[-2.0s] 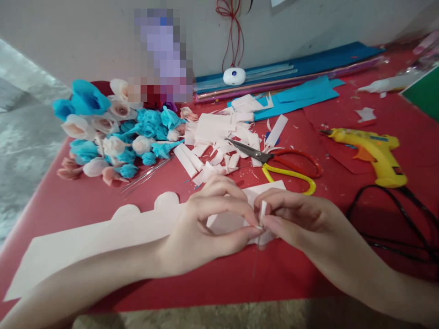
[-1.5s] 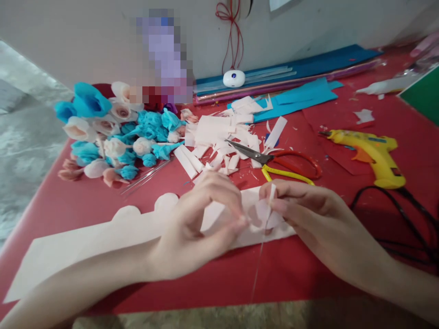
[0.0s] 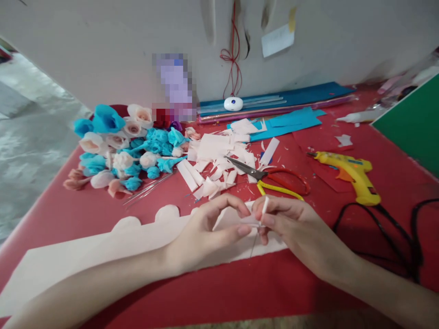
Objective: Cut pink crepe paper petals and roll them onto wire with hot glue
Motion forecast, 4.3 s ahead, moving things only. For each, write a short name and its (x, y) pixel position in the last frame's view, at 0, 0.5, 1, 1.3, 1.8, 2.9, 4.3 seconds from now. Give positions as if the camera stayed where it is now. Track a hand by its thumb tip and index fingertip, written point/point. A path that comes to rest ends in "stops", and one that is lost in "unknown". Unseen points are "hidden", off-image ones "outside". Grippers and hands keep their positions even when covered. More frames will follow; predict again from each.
wire stem with pink crepe paper petal: (263, 217) (262, 214) (251, 230) (251, 230) (249, 228) (248, 222) (248, 223)
left hand: (252, 221)/(248, 218) (240, 206)/(233, 212) (246, 220)/(239, 227) (245, 226)/(248, 221) (246, 227)/(252, 224) (245, 226)/(240, 221) (245, 223)/(245, 220)
right hand: (256, 216)/(258, 228) (256, 219)/(257, 227) (252, 239)/(251, 247) (251, 237)/(255, 255) (251, 240)/(249, 244) (254, 233)/(252, 234) (257, 235)/(251, 221)

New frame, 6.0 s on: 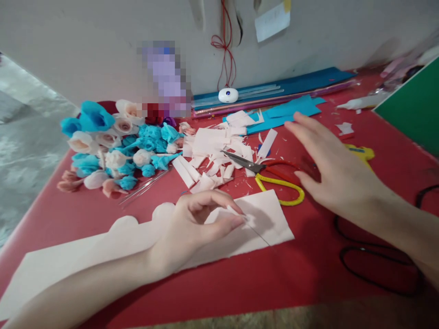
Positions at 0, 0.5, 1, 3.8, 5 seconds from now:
wire stem with pink crepe paper petal: (248, 220) (249, 226) (248, 222) (246, 209) (243, 208)
left hand: (241, 217)/(239, 216) (245, 226)/(246, 224) (242, 223)/(242, 214) (240, 205)/(245, 215) (238, 205)/(246, 209)
right hand: (294, 167)/(283, 134) (253, 231)/(248, 235) (256, 227)/(254, 250) (356, 158)/(361, 155) unknown

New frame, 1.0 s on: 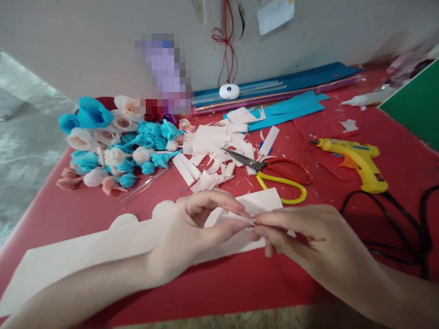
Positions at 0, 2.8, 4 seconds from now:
wire stem with pink crepe paper petal: (250, 221) (247, 207) (245, 207)
left hand: (243, 222)/(244, 213) (242, 203)/(246, 213) (240, 204)/(247, 207)
right hand: (258, 226)/(256, 250) (361, 156)/(366, 153) unknown

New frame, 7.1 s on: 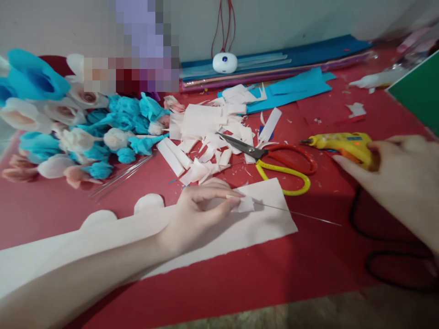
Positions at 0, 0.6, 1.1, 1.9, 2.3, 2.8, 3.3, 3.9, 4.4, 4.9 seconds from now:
wire stem with pink crepe paper petal: (246, 203) (260, 236) (258, 240) (255, 239) (258, 241) (255, 240) (255, 241) (254, 239) (252, 237) (251, 236)
left hand: (239, 199)/(246, 205) (247, 233)/(269, 235) (245, 233)/(265, 239) (244, 234)/(264, 236) (249, 234)/(263, 244) (252, 233)/(263, 238) (250, 234)/(257, 243) (248, 230)/(253, 240) (246, 227)/(248, 239) (245, 225)/(244, 237)
right hand: (339, 156)/(362, 150) (267, 238)/(266, 231) (280, 248)/(265, 243) (285, 224)/(275, 231) (262, 230)/(266, 222) (261, 234)/(267, 224) (262, 235)/(265, 226) stops

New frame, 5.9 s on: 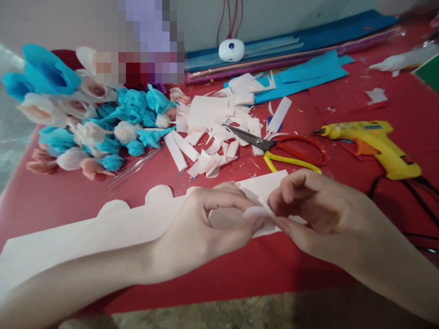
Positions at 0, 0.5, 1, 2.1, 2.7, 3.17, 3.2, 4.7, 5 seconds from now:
wire stem with pink crepe paper petal: (263, 215) (263, 213) (262, 222) (264, 211) (256, 217) (251, 210) (252, 210) (254, 214) (254, 217)
left hand: (262, 219)/(272, 227) (264, 219)/(275, 225) (265, 219)/(268, 227) (263, 222)/(289, 226) (268, 226)/(282, 222) (257, 214)/(269, 223) (257, 215)/(269, 223) (258, 218)/(276, 217) (255, 220)/(277, 217)
right hand: (275, 222)/(290, 207) (274, 222)/(291, 210) (271, 227)/(289, 218) (277, 217)/(308, 210) (268, 220)/(304, 219) (268, 219)/(299, 215) (268, 219)/(299, 215) (274, 229)/(301, 219) (273, 230)/(298, 216)

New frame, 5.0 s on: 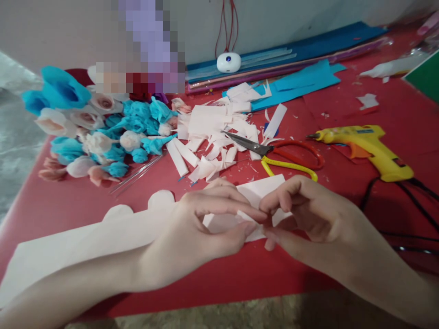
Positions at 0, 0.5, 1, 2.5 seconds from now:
wire stem with pink crepe paper petal: (250, 219) (251, 223) (259, 228) (250, 209)
left hand: (250, 222)/(270, 219) (249, 226)/(269, 221) (249, 228)/(265, 222) (243, 207)/(249, 209)
right hand: (267, 232)/(289, 218) (266, 230)/(282, 217) (269, 233)/(281, 214) (297, 201)/(304, 205)

